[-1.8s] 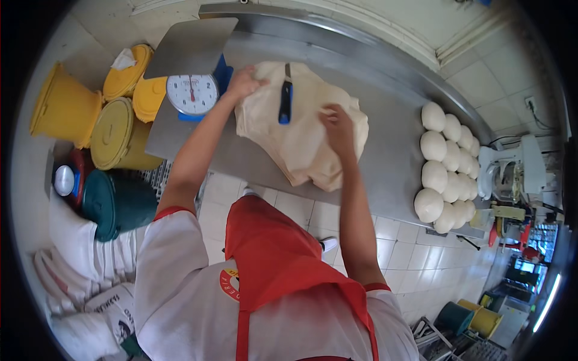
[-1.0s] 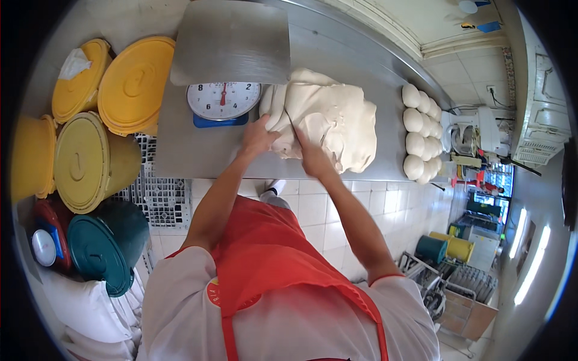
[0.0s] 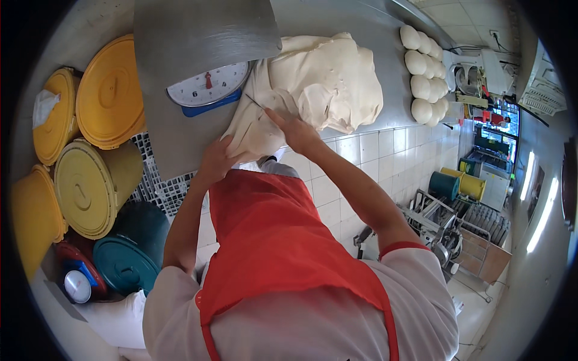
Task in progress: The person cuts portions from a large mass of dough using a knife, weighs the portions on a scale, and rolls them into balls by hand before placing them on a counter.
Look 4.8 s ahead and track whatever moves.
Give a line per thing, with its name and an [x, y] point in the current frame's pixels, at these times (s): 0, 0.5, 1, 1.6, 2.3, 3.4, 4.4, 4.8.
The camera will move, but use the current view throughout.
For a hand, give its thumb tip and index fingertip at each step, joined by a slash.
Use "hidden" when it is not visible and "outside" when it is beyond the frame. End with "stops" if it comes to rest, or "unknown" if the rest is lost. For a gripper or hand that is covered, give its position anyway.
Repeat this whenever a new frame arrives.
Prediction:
blue and black handled knife: [268, 113] [265, 121] [327, 186] [346, 199] [329, 184] [282, 121] [328, 196] [328, 186]
portion of dough: [253, 134] [238, 149] [203, 109] [178, 3] [205, 13] stops
left hand: [239, 157]/[234, 142] [222, 169]/[218, 153] [157, 141]/[128, 94] [134, 9]/outside [210, 5]/outside [256, 120]/[260, 111] outside [211, 12]/outside
right hand: [287, 131]/[271, 108] [286, 135]/[263, 118] [323, 194]/[331, 180] [342, 202]/[352, 191] [327, 187]/[330, 180] [287, 136]/[285, 113] [325, 194]/[332, 180] [325, 187]/[331, 172]

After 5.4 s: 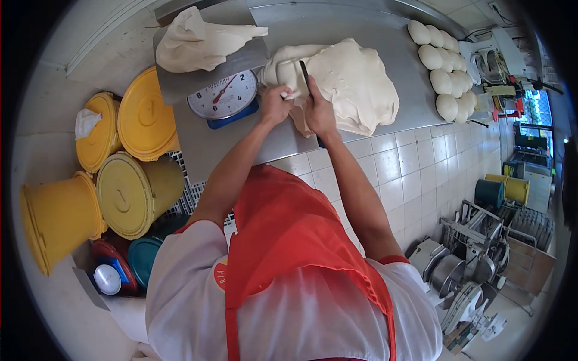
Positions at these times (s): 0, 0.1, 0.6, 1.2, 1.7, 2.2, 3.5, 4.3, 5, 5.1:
blue and black handled knife: [311, 92] [301, 103] [283, 107] [344, 168] [349, 185] [344, 186] [333, 66] [344, 72] stops
portion of dough: [201, 43] [201, 43] [201, 43] [201, 43] [194, 39] [200, 38] [207, 39] [300, 102] [417, 223] [421, 223]
left hand: [292, 101]/[289, 93] [287, 105]/[286, 99] [261, 114]/[261, 108] [189, 84]/[189, 65] [165, 24]/[168, 9] [171, 23]/[160, 4] [220, 74]/[214, 25] [294, 60]/[297, 49] [429, 211]/[426, 200] [436, 205]/[432, 201]
right hand: [305, 104]/[312, 79] [303, 117]/[302, 94] [287, 124]/[283, 99] [342, 174]/[343, 155] [348, 189]/[351, 172] [344, 191]/[347, 173] [328, 78]/[323, 54] [335, 89]/[315, 65] [428, 227]/[437, 191] [443, 221]/[437, 197]

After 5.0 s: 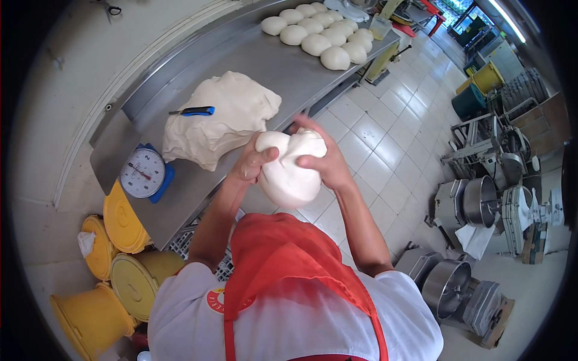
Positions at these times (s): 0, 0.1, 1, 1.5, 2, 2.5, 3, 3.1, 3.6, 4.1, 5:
portion of dough: [290, 168] [303, 166] [336, 81] [330, 51] [341, 62] [382, 37] [402, 46] [393, 49] [303, 25] [255, 40] [252, 35]
left hand: [272, 147]/[289, 142] [282, 136]/[303, 138] [320, 76]/[333, 62] [332, 45]/[330, 46] [330, 51]/[324, 45] [392, 40]/[373, 14] [424, 38]/outside [415, 37]/outside [277, 19]/[292, 16] [266, 29]/[248, 28] [183, 136]/[168, 148]
right hand: [297, 162]/[295, 125] [324, 143]/[309, 130] [374, 76]/[358, 76] [353, 42]/[340, 38] [345, 44]/[347, 49] [393, 46]/[385, 25] [400, 45]/[385, 23] [392, 44]/[383, 32] [328, 3]/outside [330, 57]/[328, 48] [194, 114]/[183, 107]

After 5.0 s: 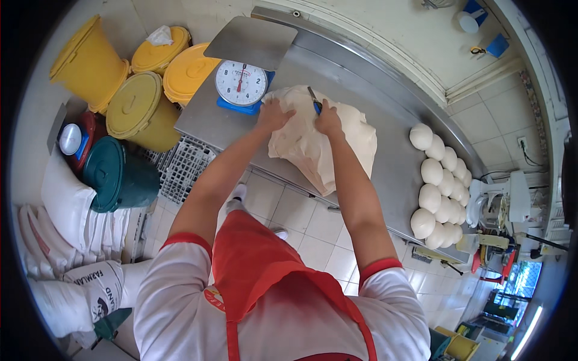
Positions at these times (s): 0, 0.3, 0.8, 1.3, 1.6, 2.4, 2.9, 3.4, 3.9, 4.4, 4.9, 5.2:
blue and black handled knife: [317, 106] [322, 154] [298, 129] [274, 144] [265, 144] [263, 216] [291, 257] [276, 247] [280, 243] [281, 177] [269, 178] [266, 159]
large mass of dough: [321, 137] [326, 143] [326, 148] [319, 144] [315, 141] [318, 147] stops
portion of dough: hidden hidden [271, 125] [248, 130] [239, 134] [222, 134] [238, 19] [255, 36] [250, 33] stops
left hand: [295, 114]/[278, 101] [306, 115]/[308, 85] [285, 127]/[285, 117] [243, 143]/[247, 130] [221, 146]/[229, 136] [223, 129]/[230, 105] [238, 13]/outside [259, 28]/[256, 13] [244, 26]/[244, 12] [279, 151]/[278, 141] [253, 150]/[254, 144] [249, 144]/[250, 139]
right hand: [320, 116]/[324, 101] [317, 159]/[325, 149] [295, 134]/[306, 113] [270, 157]/[277, 134] [261, 158]/[270, 135] [258, 219]/[270, 201] [291, 255]/[306, 245] [275, 246]/[290, 235] [279, 242]/[292, 230] [278, 183]/[290, 166] [270, 188]/[274, 165] [262, 169]/[272, 148]

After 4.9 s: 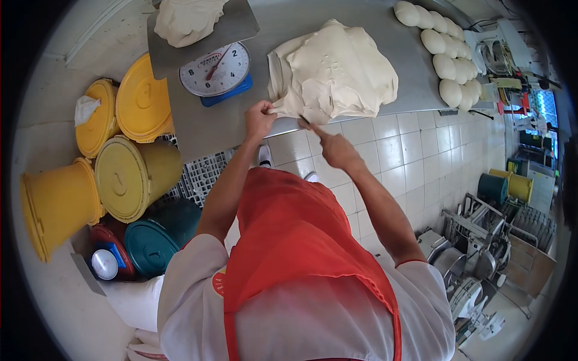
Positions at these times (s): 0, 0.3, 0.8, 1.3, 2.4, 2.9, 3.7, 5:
blue and black handled knife: [317, 133] [298, 116] [292, 124] [334, 168] [335, 98] [299, 112] [348, 174] [300, 118]
large mass of dough: [334, 72] [341, 73] [361, 84] [361, 84] [346, 76] [342, 73] [342, 73] [336, 70]
left hand: [275, 115]/[272, 109] [268, 113]/[264, 108] [260, 103]/[255, 95] outside [307, 80]/[305, 68] [275, 88]/[274, 78] outside [282, 73]/[281, 68]
right hand: [324, 142]/[312, 117] [301, 127]/[297, 103] [283, 115]/[281, 96] [330, 168]/[330, 148] [333, 95]/[344, 74] [296, 108]/[294, 84] [346, 174]/[346, 154] [294, 112]/[290, 95]

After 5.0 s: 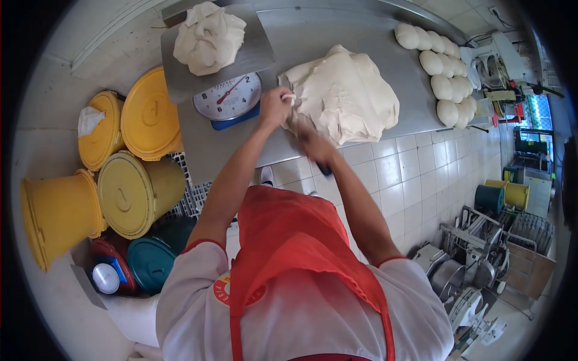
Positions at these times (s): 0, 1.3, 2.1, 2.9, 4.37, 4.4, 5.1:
blue and black handled knife: [308, 144] [345, 86] stops
large mass of dough: [341, 97] [369, 99] stops
portion of dough: [209, 39] [356, 138] [404, 195] [461, 174] [487, 159] [487, 160] [489, 127]
left hand: [292, 100]/[290, 95] [324, 96]/[331, 81] [428, 185]/[420, 165] [470, 164]/[464, 163] [502, 151]/[488, 122] [500, 150]/[485, 125] [492, 94]/[471, 75]
right hand: [303, 139]/[299, 121] [396, 139]/[393, 118] [432, 200]/[423, 183] [478, 190]/[476, 183] [499, 157]/[498, 140] [499, 159]/[498, 143] [495, 124]/[495, 122]

